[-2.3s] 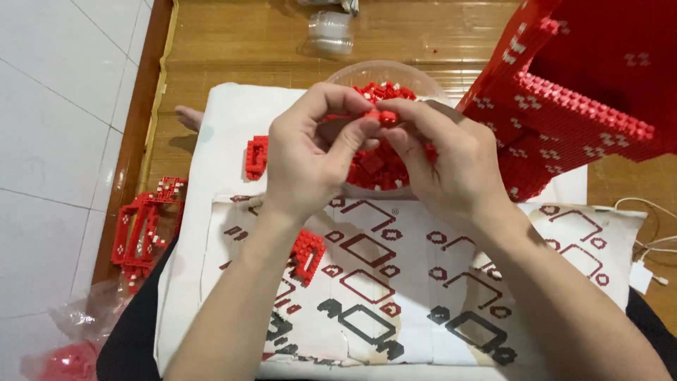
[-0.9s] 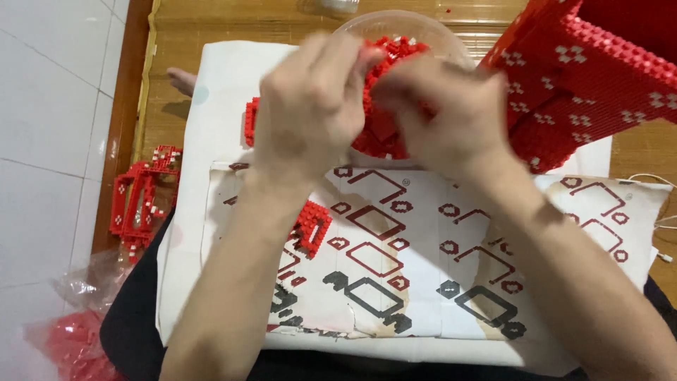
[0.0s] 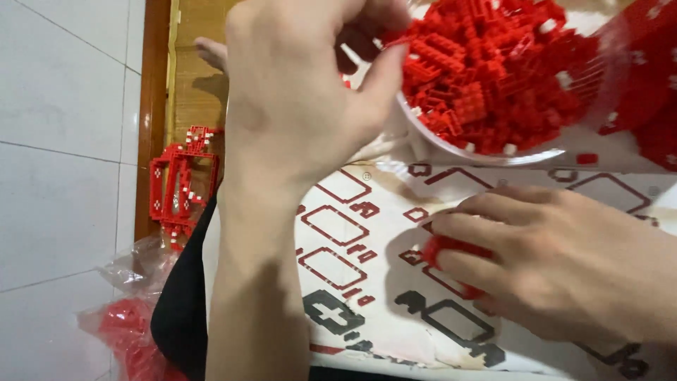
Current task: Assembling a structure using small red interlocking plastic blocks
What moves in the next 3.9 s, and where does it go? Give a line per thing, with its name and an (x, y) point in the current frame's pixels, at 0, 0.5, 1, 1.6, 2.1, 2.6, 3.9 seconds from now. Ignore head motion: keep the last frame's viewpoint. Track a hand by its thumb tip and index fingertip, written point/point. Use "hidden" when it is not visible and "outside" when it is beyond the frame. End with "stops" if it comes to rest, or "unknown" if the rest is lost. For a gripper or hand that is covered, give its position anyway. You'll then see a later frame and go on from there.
U-shaped red block assembly: (457, 262) (443, 275) (475, 257) stops
small red block cluster: (394, 42) hidden hidden hidden hidden (460, 19) (571, 40)
left hand: (390, 41)/(403, 32) (427, 62)/(422, 59) (426, 108)/(415, 107) (457, 105)/(455, 119) (449, 59)/(474, 16) (507, 22)/outside (553, 57)/(573, 33)
right hand: (469, 290)/(450, 260) (450, 309)/(428, 251) (400, 326)/(362, 310) (533, 158)/(556, 149) (510, 127)/(486, 116) (518, 107)/(511, 96) (567, 43)/(590, 15)

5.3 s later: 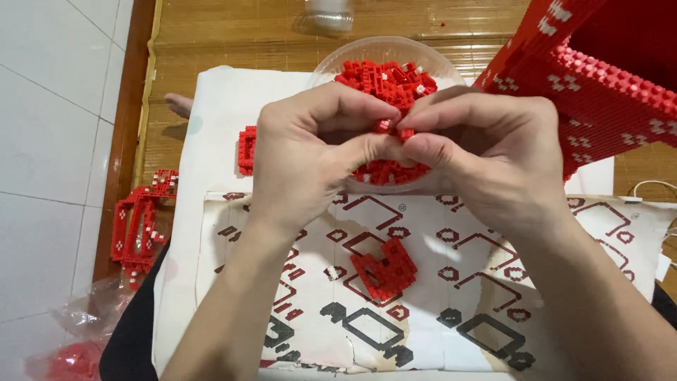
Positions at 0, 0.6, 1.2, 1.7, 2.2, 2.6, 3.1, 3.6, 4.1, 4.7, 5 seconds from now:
small red block cluster: (392, 128) (412, 125) (414, 122) (428, 143) (424, 125) (413, 112) (404, 105) (401, 105) (412, 107) (433, 133) (430, 136)
left hand: (404, 143)/(393, 114) (414, 143)/(401, 106) (409, 135)/(404, 100) (419, 148)/(414, 124) (414, 141)/(417, 103) (407, 131)/(402, 98) (396, 121)/(396, 96) (395, 125)/(394, 101) (404, 129)/(403, 102) (421, 156)/(422, 119) (416, 155)/(414, 118)
right hand: (403, 146)/(406, 127) (424, 134)/(420, 116) (428, 131)/(425, 109) (439, 158)/(442, 129) (437, 137)/(444, 108) (423, 123)/(427, 100) (412, 118)/(415, 100) (412, 118)/(415, 98) (422, 118)/(424, 101) (445, 142)/(451, 124) (443, 148)/(451, 126)

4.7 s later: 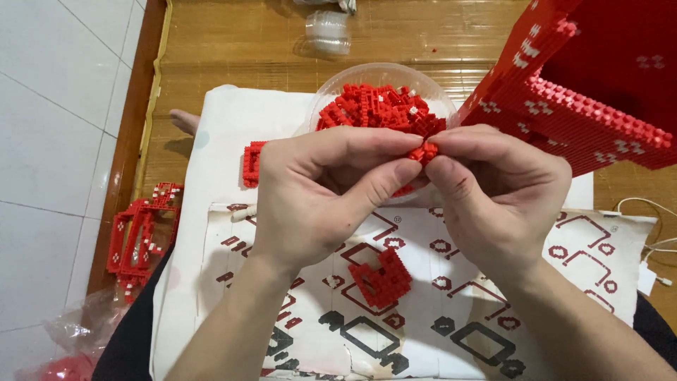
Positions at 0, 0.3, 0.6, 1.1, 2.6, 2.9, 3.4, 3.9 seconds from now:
small cream mallet: (243, 213) (243, 213) (243, 213) (243, 213) (328, 213) (314, 246) (316, 236) (321, 231)
small red block cluster: (423, 152) (421, 155) (420, 157) (420, 155) (391, 239) (359, 233) (336, 241) (335, 237)
left hand: (413, 172)/(413, 141) (409, 172)/(407, 140) (408, 173)/(405, 142) (409, 172)/(406, 141) (289, 239)/(313, 216) (307, 257)/(309, 248) (318, 250)/(291, 264) (319, 246)/(290, 264)
right hand: (435, 161)/(439, 145) (432, 166)/(439, 146) (432, 167)/(436, 149) (432, 167)/(437, 147) (412, 237)/(394, 235) (389, 246)/(371, 241) (355, 250)/(351, 237) (352, 247)/(346, 234)

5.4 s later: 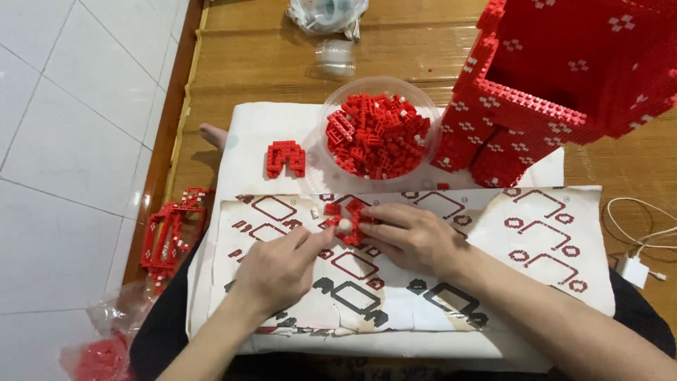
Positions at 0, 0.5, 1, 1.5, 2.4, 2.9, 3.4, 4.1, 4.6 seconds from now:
U-shaped red block assembly: (352, 223) (354, 227) (352, 227) (353, 238) (357, 222) (381, 233) stops
small cream mallet: (340, 229) (346, 223) (328, 222) (276, 186) (256, 198) stops
small red block cluster: (332, 208) (332, 208) (332, 208) (332, 208) (350, 210) (421, 217) (453, 158) (419, 135) (392, 142)
left hand: (314, 240)/(332, 237) (319, 237)/(338, 231) (300, 243)/(320, 238) (260, 202)/(271, 196) (298, 202)/(323, 209) (277, 195)/(282, 210) (300, 155)/(311, 151) (363, 134)/(365, 130) (377, 132)/(385, 129)
right hand: (364, 237)/(360, 227) (364, 240)/(369, 228) (352, 260)/(377, 233) (364, 242)/(353, 224) (353, 218)/(354, 202) (419, 222)/(406, 209) (468, 154)/(454, 135) (425, 134)/(421, 122) (406, 143)/(406, 125)

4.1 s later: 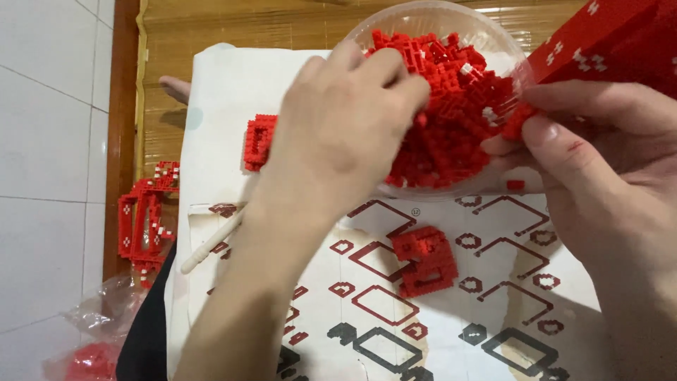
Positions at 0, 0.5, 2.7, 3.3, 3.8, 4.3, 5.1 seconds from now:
small red block cluster: (518, 122) (490, 157) hidden hidden (460, 120) (482, 98) (479, 112)
left hand: (405, 114)/(407, 105) (463, 144)/(491, 145) unknown
right hand: (535, 123)/(528, 98) (504, 148)/(513, 115) (462, 130)/(463, 113) unknown

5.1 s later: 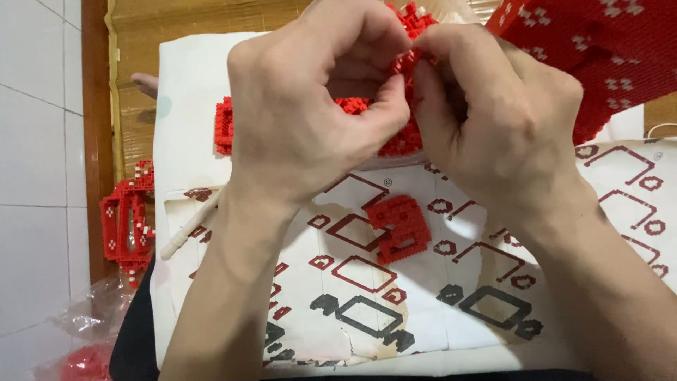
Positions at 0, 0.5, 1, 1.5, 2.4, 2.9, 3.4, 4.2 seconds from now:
small red block cluster: (407, 64) (407, 69) (420, 63) (353, 328) (426, 261) (449, 239) (468, 130) (414, 138)
left hand: (384, 81)/(396, 57) (382, 80)/(364, 64) (384, 81)/(386, 71) (382, 74)/(415, 14) (360, 80)/(321, 93) unknown
right hand: (433, 56)/(421, 51) (436, 62)/(421, 63) (443, 44)/(423, 55) (444, 67)/(427, 50) (346, 311)/(323, 302) (444, 274)/(421, 235) (471, 146)/(491, 93) (431, 166)/(447, 118)

